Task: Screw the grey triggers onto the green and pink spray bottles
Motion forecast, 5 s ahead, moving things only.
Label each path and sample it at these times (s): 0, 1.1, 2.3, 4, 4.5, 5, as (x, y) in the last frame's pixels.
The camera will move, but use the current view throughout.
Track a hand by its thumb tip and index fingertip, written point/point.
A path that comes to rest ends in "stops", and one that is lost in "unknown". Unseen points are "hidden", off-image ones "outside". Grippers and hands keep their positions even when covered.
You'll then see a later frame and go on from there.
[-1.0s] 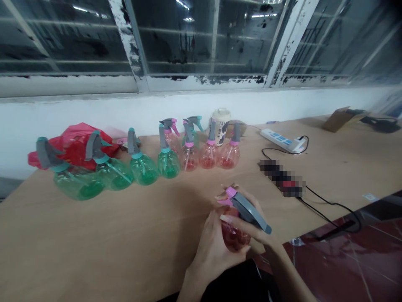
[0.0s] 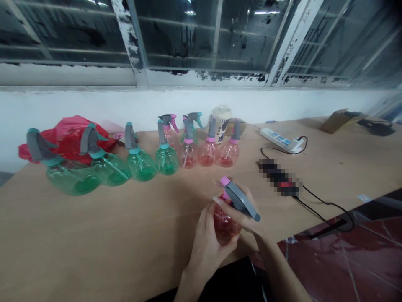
pink spray bottle with grey trigger: (227, 218) (228, 219) (227, 219) hidden (251, 153) (251, 153)
green spray bottle with grey trigger: (68, 174) (68, 174) (68, 174) (68, 174) (108, 191) (156, 211)
left hand: (233, 236)/(218, 201) (235, 239)/(217, 201) (235, 240)/(218, 202) (76, 203)/(36, 197) unknown

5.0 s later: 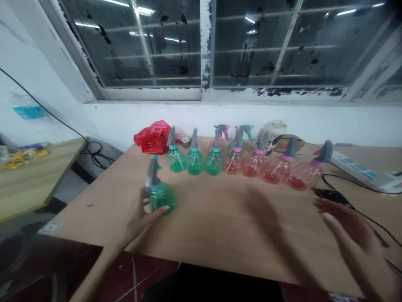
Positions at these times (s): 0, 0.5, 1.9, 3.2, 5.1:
green spray bottle with grey trigger: (205, 194) (250, 230) (256, 236) (254, 233) (253, 226)
right hand: (317, 216)/(315, 205) (251, 224)/(271, 200) (251, 214)/(253, 208) (249, 208)/(254, 196) (246, 210)/(253, 195)

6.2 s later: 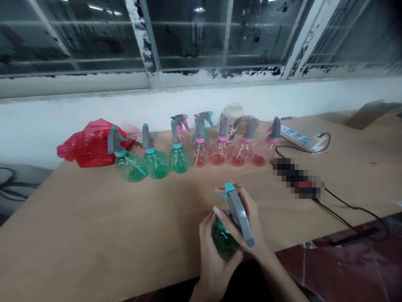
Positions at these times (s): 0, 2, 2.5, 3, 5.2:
green spray bottle with grey trigger: (227, 230) (99, 174) (98, 169) stops
green spray bottle with grey trigger: (129, 164) (129, 164) (130, 169) (125, 190) (229, 221)
left hand: (237, 249)/(214, 215) (105, 175)/(89, 170) (122, 162)/(111, 161) (128, 183)/(114, 185) unknown
right hand: (218, 209)/(221, 194) (222, 233)/(222, 224) (222, 229)/(223, 222) (220, 230)/(220, 222) (217, 209)/(216, 191)

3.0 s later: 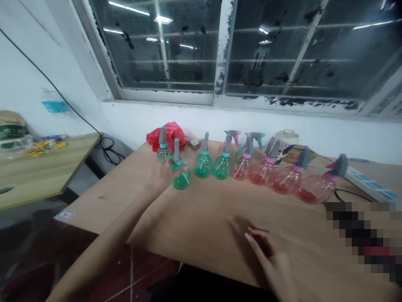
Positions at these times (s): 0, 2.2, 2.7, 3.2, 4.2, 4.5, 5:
green spray bottle with grey trigger: (180, 173) (265, 230) (265, 231) (262, 234) (266, 234) (264, 237) (262, 236)
right hand: (250, 238)/(250, 234) (258, 212)/(260, 197) (257, 211)/(259, 199) (258, 208)/(263, 200) (259, 206)/(268, 211) (259, 212)/(264, 202) (258, 211)/(261, 200)

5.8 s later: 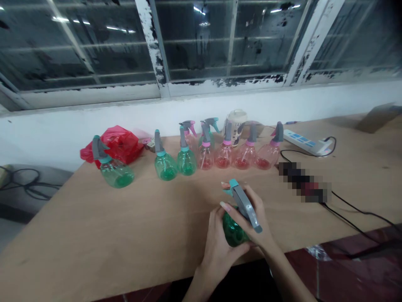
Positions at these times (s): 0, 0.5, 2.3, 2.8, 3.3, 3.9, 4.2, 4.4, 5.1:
green spray bottle with grey trigger: (114, 170) (114, 170) (114, 170) (108, 179) (113, 173) stops
green spray bottle with grey trigger: (236, 224) (235, 223) hidden (139, 168) stops
green spray bottle with grey trigger: (165, 164) (165, 164) (165, 164) (165, 164) (165, 164) (164, 167) (173, 190) (181, 210) (235, 214)
right hand: (223, 205)/(227, 190) (225, 200)/(227, 194) (221, 250)/(219, 240) (220, 244)/(219, 237) (220, 242)/(219, 238) (225, 244)/(223, 240) (225, 241)/(223, 235) (222, 235)/(220, 220) (227, 202)/(230, 183)

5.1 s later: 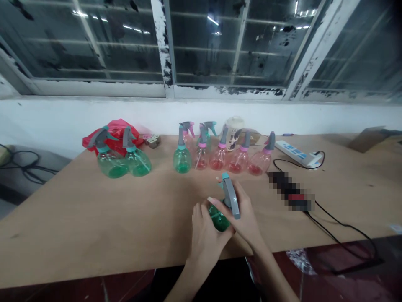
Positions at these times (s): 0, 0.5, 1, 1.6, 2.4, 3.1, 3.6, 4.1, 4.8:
green spray bottle with grey trigger: (219, 211) (220, 215) (222, 221) (222, 220) (206, 207) (193, 194) (194, 194) (196, 196) (195, 200)
left hand: (228, 222)/(215, 207) (231, 227)/(218, 203) (233, 235)/(221, 207) (233, 234)/(224, 206) (210, 228)/(198, 201) (238, 230)/(234, 223) stops
right hand: (213, 199)/(219, 182) (212, 197)/(216, 183) (213, 198)/(216, 186) (215, 197)/(218, 196) (198, 187)/(199, 178) (179, 175)/(183, 175) (182, 178)/(181, 169) (177, 180)/(185, 176) (180, 183)/(181, 174)

